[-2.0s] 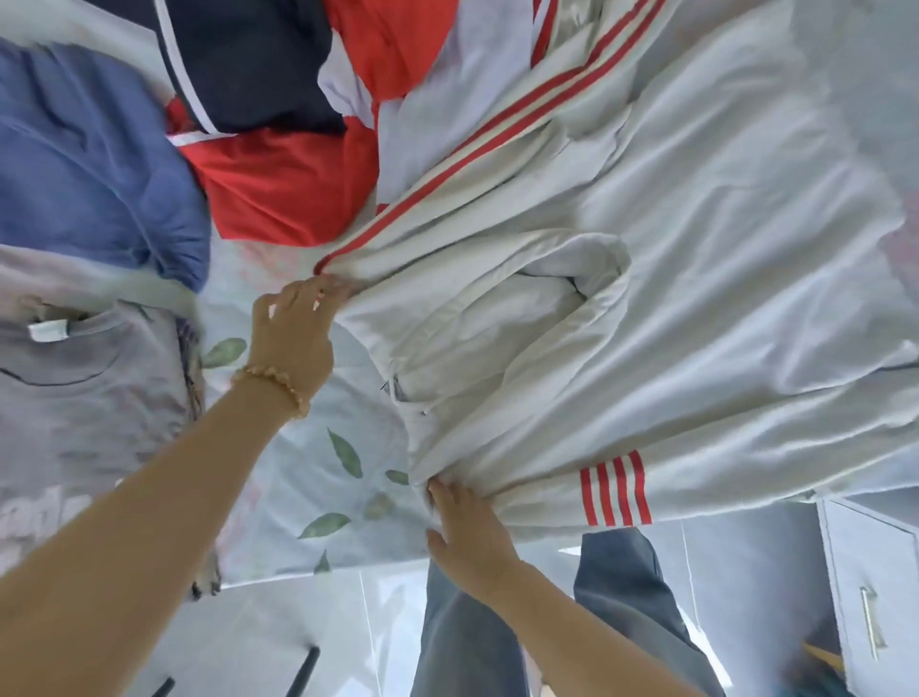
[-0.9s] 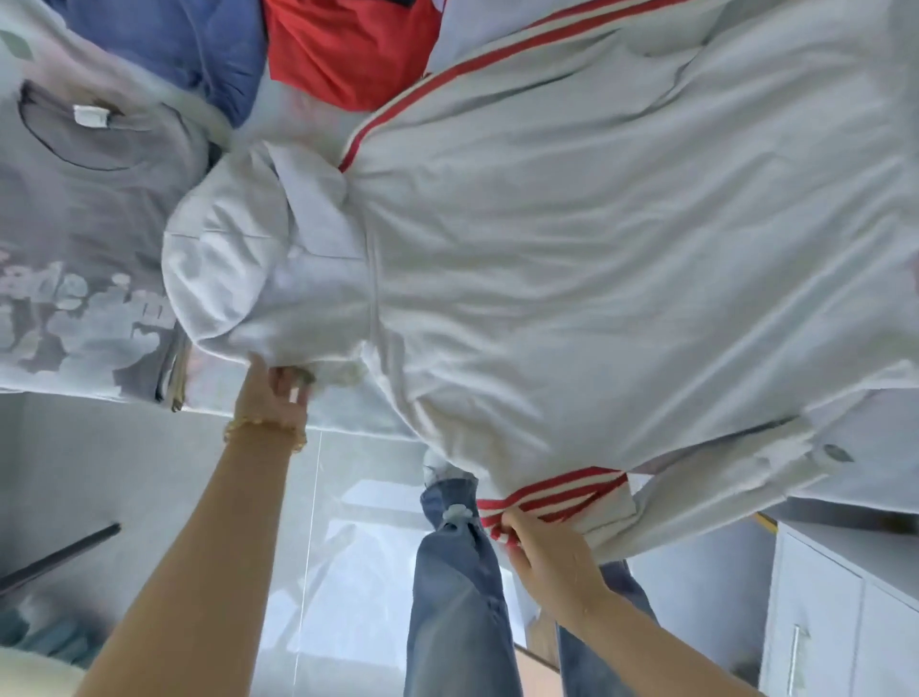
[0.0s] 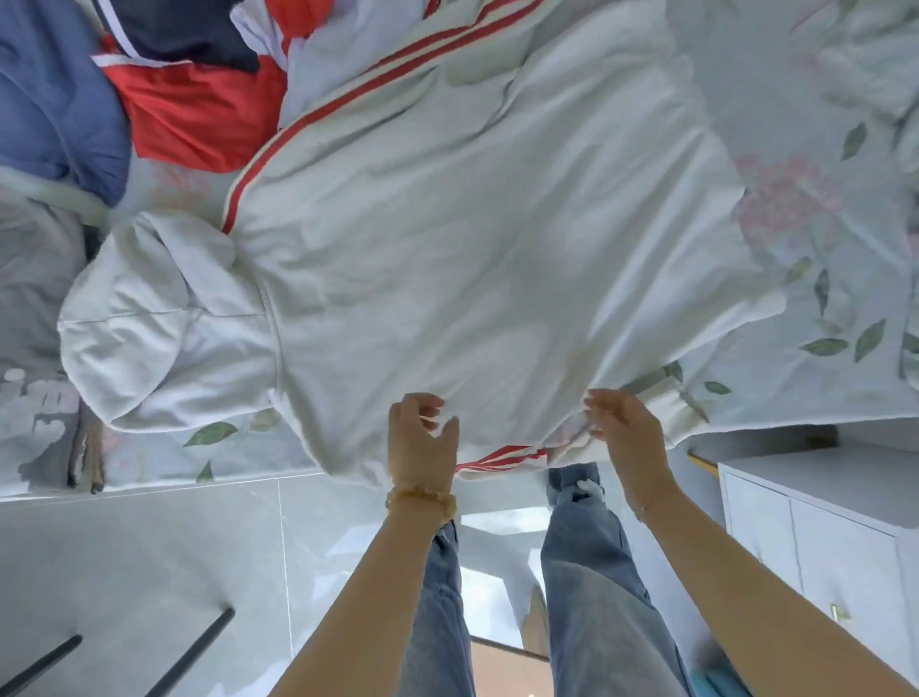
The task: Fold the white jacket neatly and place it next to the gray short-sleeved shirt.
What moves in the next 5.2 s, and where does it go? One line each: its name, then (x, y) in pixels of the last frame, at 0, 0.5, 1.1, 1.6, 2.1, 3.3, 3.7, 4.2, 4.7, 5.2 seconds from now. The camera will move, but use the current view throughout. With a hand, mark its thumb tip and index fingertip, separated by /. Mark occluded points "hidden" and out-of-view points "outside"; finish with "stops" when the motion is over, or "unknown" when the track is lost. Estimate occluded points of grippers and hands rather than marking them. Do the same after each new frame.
white hooded jacket with red stripes: (467, 266) (496, 238) (517, 237) (504, 239) (526, 227) (488, 198) (465, 210) (459, 245) (431, 249) (412, 228)
left hand: (453, 418)/(442, 403) (690, 346)/(671, 317) (703, 385)/(707, 376) (653, 416)/(642, 385) (601, 377)/(606, 369) (517, 303)/(515, 267) (520, 283)/(526, 267) (382, 423)/(397, 386) (383, 416)/(390, 413) (310, 372)/(306, 387)
right hand: (594, 410)/(587, 395) (754, 277)/(742, 297) (779, 328)/(777, 330) (757, 339)/(751, 345) (802, 254)/(790, 264) (729, 209)/(712, 224) (742, 217)/(745, 230) (513, 422)/(545, 385) (547, 307)/(561, 344) (436, 193)/(438, 172)

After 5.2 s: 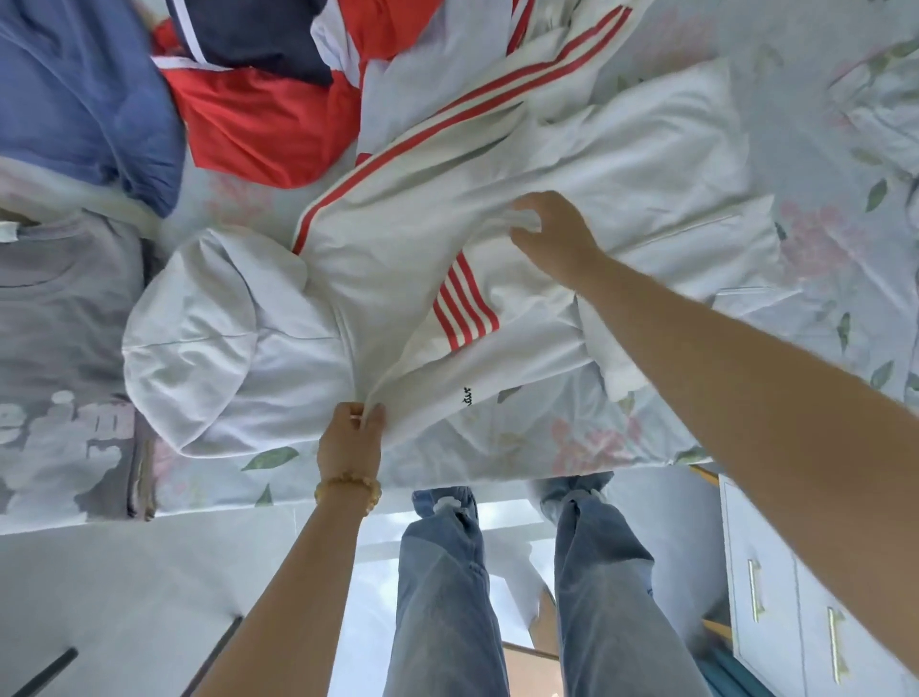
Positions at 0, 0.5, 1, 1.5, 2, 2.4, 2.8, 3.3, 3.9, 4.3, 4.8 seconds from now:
white hooded jacket with red stripes: (488, 266) (495, 260) (492, 266) (531, 250) (548, 306) (548, 305) (540, 309) (577, 317) (571, 302) (569, 306) (578, 309)
left hand: (376, 404)/(370, 417) (359, 429)/(364, 439) (374, 421)/(375, 434) (480, 382)/(478, 378) (484, 447)/(483, 442) (378, 444)/(401, 453) (417, 467)/(419, 476) (546, 356)/(551, 375) (560, 416)/(566, 419) (543, 424)/(541, 425) (687, 399)/(669, 358)
right hand: (515, 234)/(514, 211) (533, 348)/(528, 356) (597, 440)/(583, 426) (745, 262)/(731, 264) (776, 399)/(764, 393) (676, 429)/(662, 430) (661, 450)/(644, 458) (798, 352)/(796, 370) (795, 340)/(785, 361) (841, 361)/(834, 374) (760, 371)/(780, 372)

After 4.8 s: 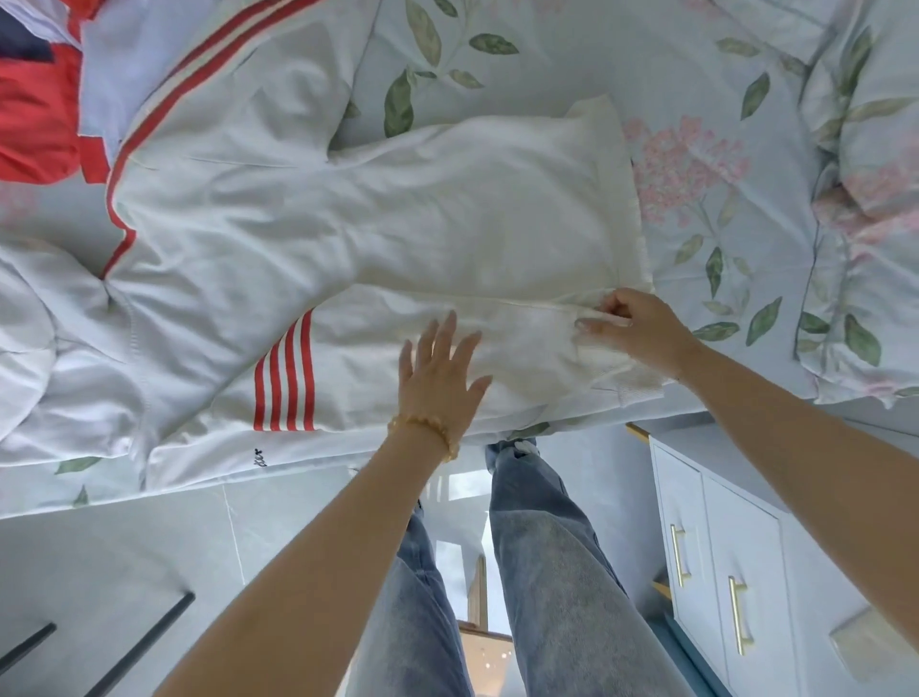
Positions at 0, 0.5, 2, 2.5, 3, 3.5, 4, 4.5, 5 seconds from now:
white hooded jacket with red stripes: (352, 280) (367, 272) (386, 247) (362, 255) (347, 315) (351, 323) (334, 317) (269, 321) (316, 337)
left hand: (489, 370)/(476, 324) (496, 388)/(475, 321) (402, 130)/(374, 143) (396, 208)/(396, 193) (419, 306)/(436, 301) (506, 309)/(478, 247) (245, 267)/(239, 230) (141, 277)/(133, 260) (98, 288)/(137, 286)
right hand: (579, 330)/(604, 329) (545, 345)/(526, 302) (580, 114)/(590, 94) (658, 178)/(640, 165) (622, 296)/(605, 282) (544, 287)/(547, 244) (372, 174)/(416, 169) (308, 256)/(310, 236) (385, 359)/(401, 335)

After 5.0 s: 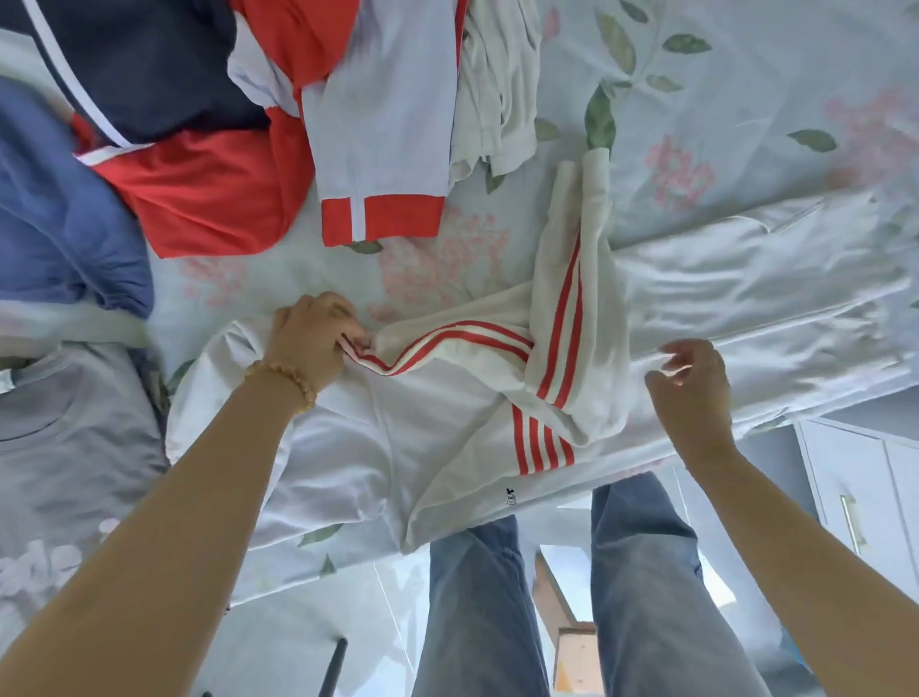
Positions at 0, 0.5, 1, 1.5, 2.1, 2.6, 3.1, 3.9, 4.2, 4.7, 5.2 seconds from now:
white hooded jacket with red stripes: (553, 366) (555, 369) (574, 373) (601, 369) (570, 359) (594, 359) (593, 361) (560, 376) (528, 392) (644, 389) (664, 370)
left hand: (327, 351)/(361, 342) (503, 381)/(492, 364) (476, 428)/(455, 406) (573, 428)/(570, 426) (581, 362)/(581, 314) (618, 426)/(620, 335) (652, 380)/(609, 317) (248, 452)/(180, 440) (234, 431)/(208, 430) (616, 478)/(610, 407) (430, 354)/(414, 314)
right hand: (650, 379)/(660, 353) (580, 214)/(594, 224) outside outside (824, 273)/(867, 254) (882, 265)/(878, 265) (748, 307)/(750, 254) (426, 434)/(398, 386) (422, 428)/(391, 381) (611, 327)/(565, 347) (629, 370)/(617, 364)

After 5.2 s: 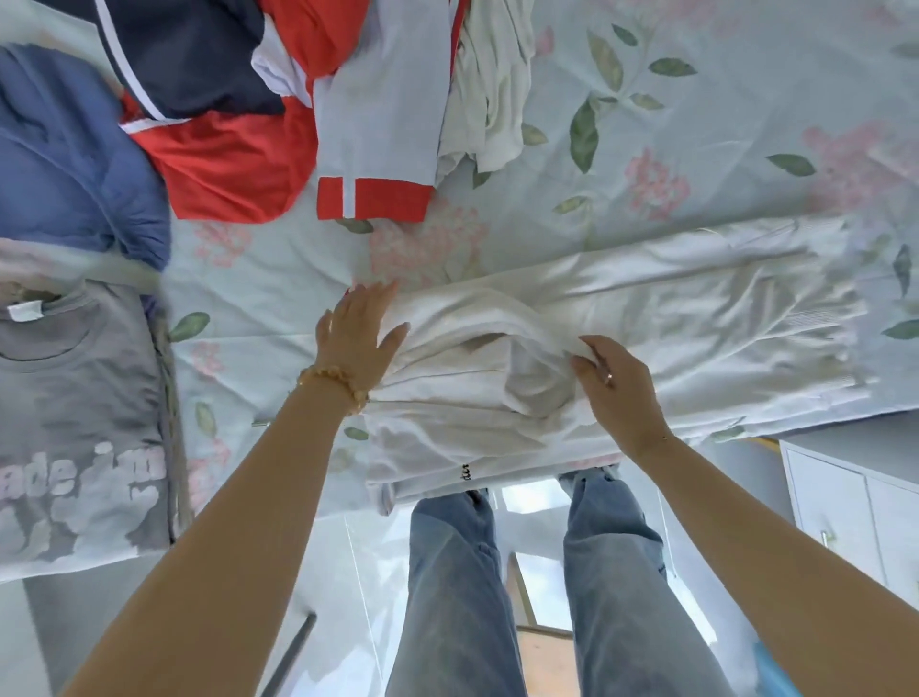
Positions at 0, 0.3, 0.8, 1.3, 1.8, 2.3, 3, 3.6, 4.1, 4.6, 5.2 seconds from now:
white hooded jacket with red stripes: (610, 359) (615, 358) (610, 351) (603, 350) (591, 349) (731, 339) (739, 334) (694, 306) (583, 328) (556, 327) (92, 422)
left hand: (399, 324)/(391, 288) (383, 327)/(382, 309) (493, 387)/(482, 335) (367, 368)/(347, 361) (396, 342)/(389, 344) (713, 227)/(658, 204) (768, 260)/(695, 240) (620, 276)/(622, 285) (544, 322)/(528, 323) (490, 319)/(483, 312) outside
right hand: (578, 356)/(568, 350) (617, 316)/(631, 352) (553, 374)/(556, 330) (472, 482)/(446, 434) (400, 469)/(386, 436) (806, 432)/(784, 391) (832, 396)/(798, 403) (802, 271)/(778, 268) (660, 277)/(661, 273) (608, 289)/(607, 271) (74, 392)/(105, 353)

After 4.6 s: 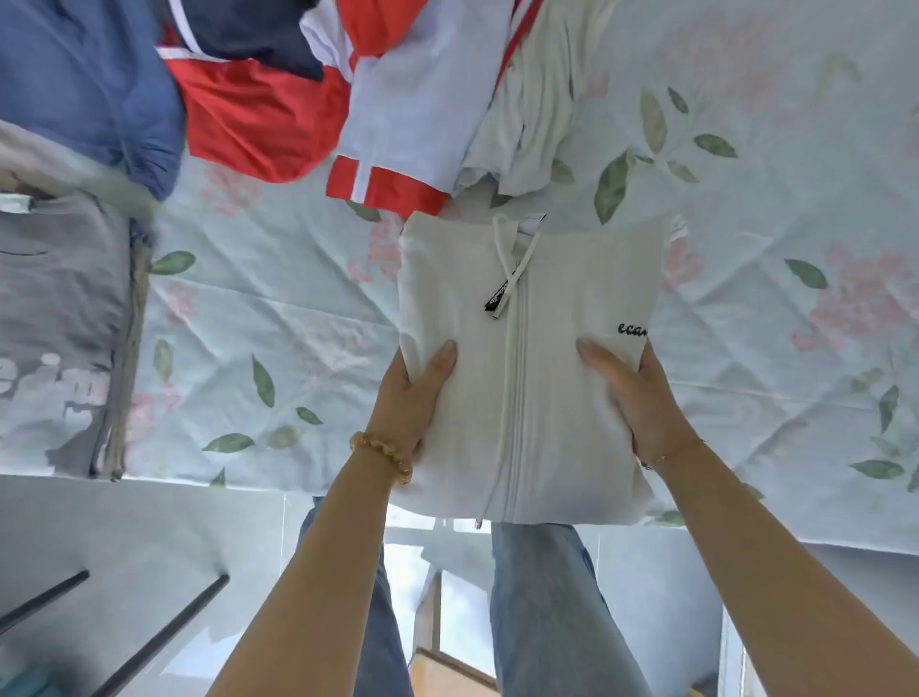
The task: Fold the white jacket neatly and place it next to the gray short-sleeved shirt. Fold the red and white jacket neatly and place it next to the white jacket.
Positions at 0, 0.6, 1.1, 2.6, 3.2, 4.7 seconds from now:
white hooded jacket with red stripes: (524, 366) (13, 336) (33, 333) (11, 341) stops
red and white jacket: (424, 93) (424, 93) (424, 93) (424, 93) (424, 93) (391, 260)
left hand: (454, 343)/(451, 333) outside outside (9, 369)/outside (365, 264)/(342, 201) (330, 312)/(324, 307)
right hand: (581, 344)/(588, 325) (6, 303)/(53, 272) (26, 318)/(85, 293) (86, 377)/(100, 312) (442, 264)/(460, 219) (400, 285)/(417, 262)

